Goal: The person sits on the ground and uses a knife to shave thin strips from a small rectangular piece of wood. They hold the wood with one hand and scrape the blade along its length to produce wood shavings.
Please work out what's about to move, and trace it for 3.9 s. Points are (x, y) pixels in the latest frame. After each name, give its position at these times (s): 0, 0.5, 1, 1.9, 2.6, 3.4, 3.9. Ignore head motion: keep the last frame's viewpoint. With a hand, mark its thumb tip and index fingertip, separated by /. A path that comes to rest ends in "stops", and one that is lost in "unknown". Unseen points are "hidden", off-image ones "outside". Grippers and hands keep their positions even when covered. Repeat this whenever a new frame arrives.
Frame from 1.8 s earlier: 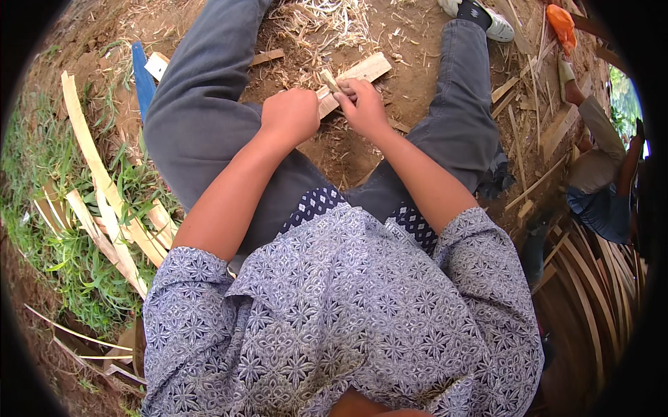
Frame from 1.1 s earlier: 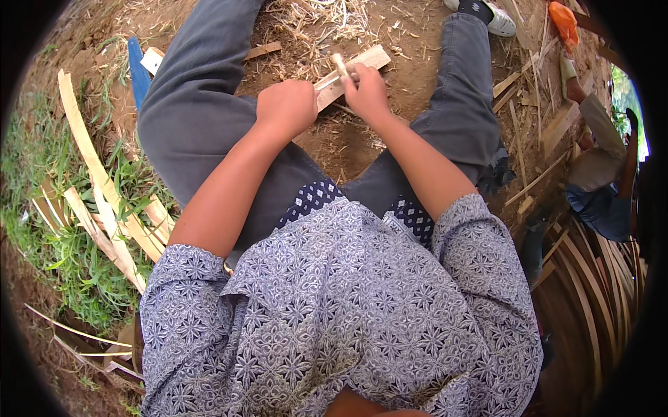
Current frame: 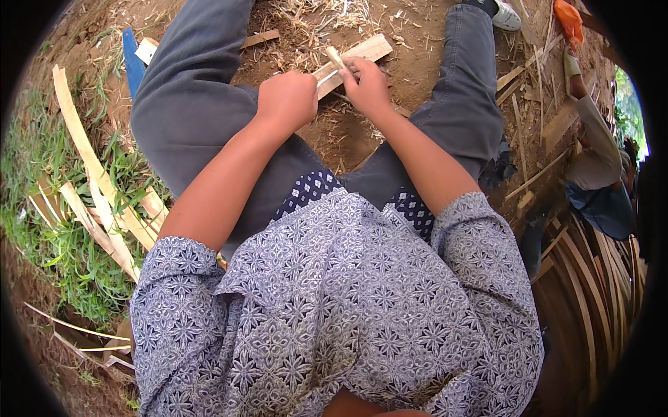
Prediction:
small pale scraping tool: (337, 60) (344, 58) (353, 59) (324, 70) (355, 61) (329, 66) (309, 65)
right hand: (346, 71)/(347, 64) (347, 70)/(348, 62) (348, 69)/(349, 63) (342, 77)/(342, 68) (353, 73)/(354, 68) (333, 78)/(337, 68) (327, 76)/(326, 67)

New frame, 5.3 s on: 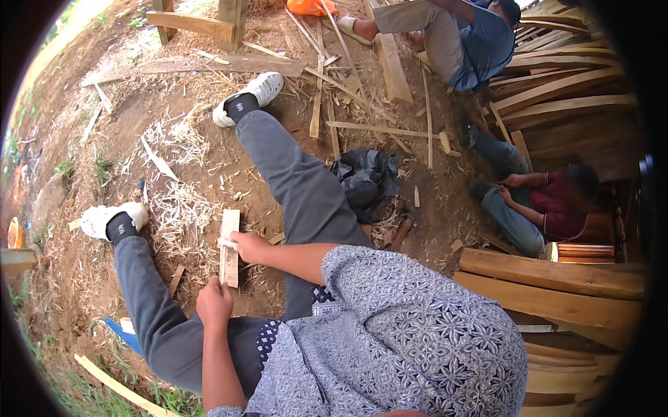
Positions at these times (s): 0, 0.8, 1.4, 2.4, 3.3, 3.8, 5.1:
small pale scraping tool: (228, 244) (227, 243) (225, 255) (229, 255) (232, 241) (233, 238) (216, 264)

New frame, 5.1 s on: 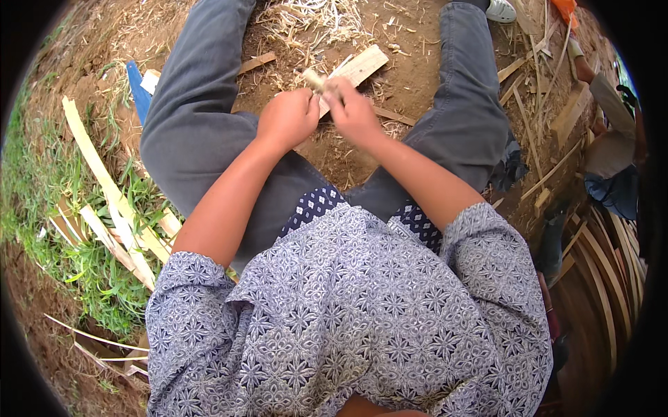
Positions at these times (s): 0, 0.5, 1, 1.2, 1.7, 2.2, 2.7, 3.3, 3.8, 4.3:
thin pale wooden stick: (316, 91) (328, 78) (337, 76) (335, 69) (325, 71) (320, 63) (318, 54) (316, 67) (332, 67) (331, 69)
small pale scraping tool: (316, 81) (330, 63) (357, 42) (356, 41) (322, 59) (337, 38) (315, 47) (325, 45) (356, 42) (346, 44)
left hand: (316, 99)/(307, 107) (319, 98)/(310, 103) (323, 97)/(321, 97) (322, 92)/(320, 92) (318, 88)/(315, 85) (313, 82)/(312, 74) (305, 78)/(307, 70) (301, 85)/(300, 76) (307, 89)/(307, 81) (308, 92)/(305, 87)
right hand: (336, 89)/(335, 79) (339, 77)/(339, 70) (354, 64)/(355, 57) (360, 54)/(359, 51) (338, 67)/(337, 53) (346, 55)/(347, 40) (325, 59)/(325, 49) (333, 57)/(332, 52) (361, 52)/(361, 48) (352, 54)/(351, 49)

